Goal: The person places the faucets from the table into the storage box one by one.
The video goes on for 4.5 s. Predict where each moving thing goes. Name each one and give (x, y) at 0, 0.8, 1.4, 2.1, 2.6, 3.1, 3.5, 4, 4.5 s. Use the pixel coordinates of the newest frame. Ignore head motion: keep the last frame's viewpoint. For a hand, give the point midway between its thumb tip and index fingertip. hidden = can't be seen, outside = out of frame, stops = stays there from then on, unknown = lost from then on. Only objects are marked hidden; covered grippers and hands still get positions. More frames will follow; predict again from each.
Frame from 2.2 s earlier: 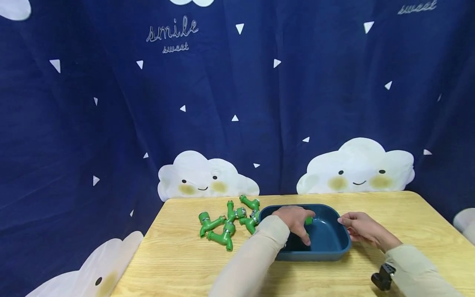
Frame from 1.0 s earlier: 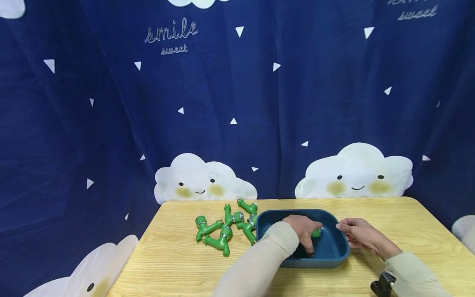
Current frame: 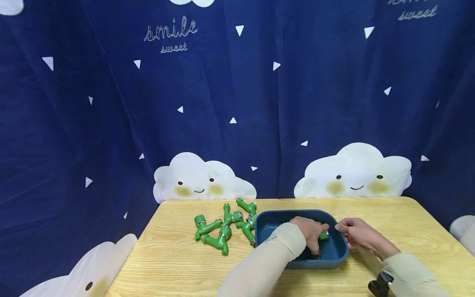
green plastic faucet: (321, 237) (315, 241) (310, 237) stops
left hand: (327, 240) (330, 233) (299, 215) (270, 208) (251, 214) (234, 221) (229, 228) (231, 238) (231, 241)

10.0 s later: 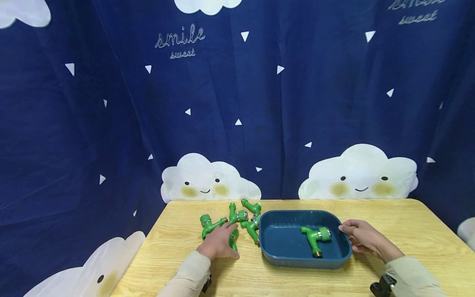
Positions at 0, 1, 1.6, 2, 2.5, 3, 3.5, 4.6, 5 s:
green plastic faucet: (232, 239) (232, 241) (231, 238) (231, 236) (232, 233) (239, 229) (247, 227) (268, 225) (271, 226)
left hand: (241, 240) (241, 242) (241, 238) (240, 236) (242, 231) (250, 228) (256, 226) (280, 226) (283, 227)

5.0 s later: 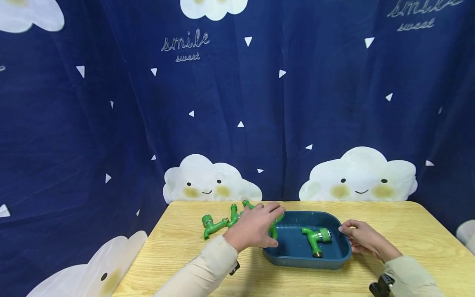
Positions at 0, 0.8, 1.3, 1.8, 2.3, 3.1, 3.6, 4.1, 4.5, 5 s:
green plastic faucet: (272, 226) (279, 230) (282, 230) (285, 230) (288, 229) (292, 229) (293, 232) stops
left hand: (284, 227) (291, 234) (293, 233) unknown

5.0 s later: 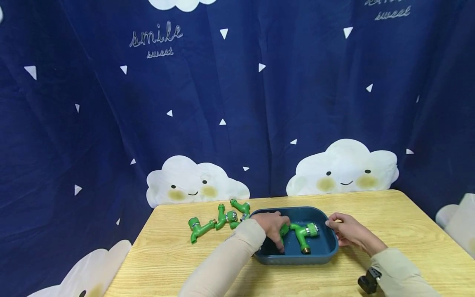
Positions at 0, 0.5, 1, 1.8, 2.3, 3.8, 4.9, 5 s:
left hand: (289, 238) (290, 237) (289, 237) (290, 237) (281, 232) (290, 234) (271, 206) (267, 206)

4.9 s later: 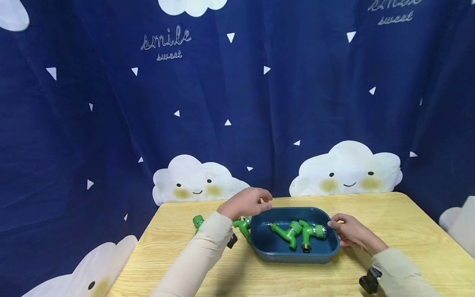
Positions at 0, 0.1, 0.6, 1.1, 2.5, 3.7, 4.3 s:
left hand: (274, 205) (270, 205) (242, 208) (236, 216) (255, 223) (253, 231) (249, 234)

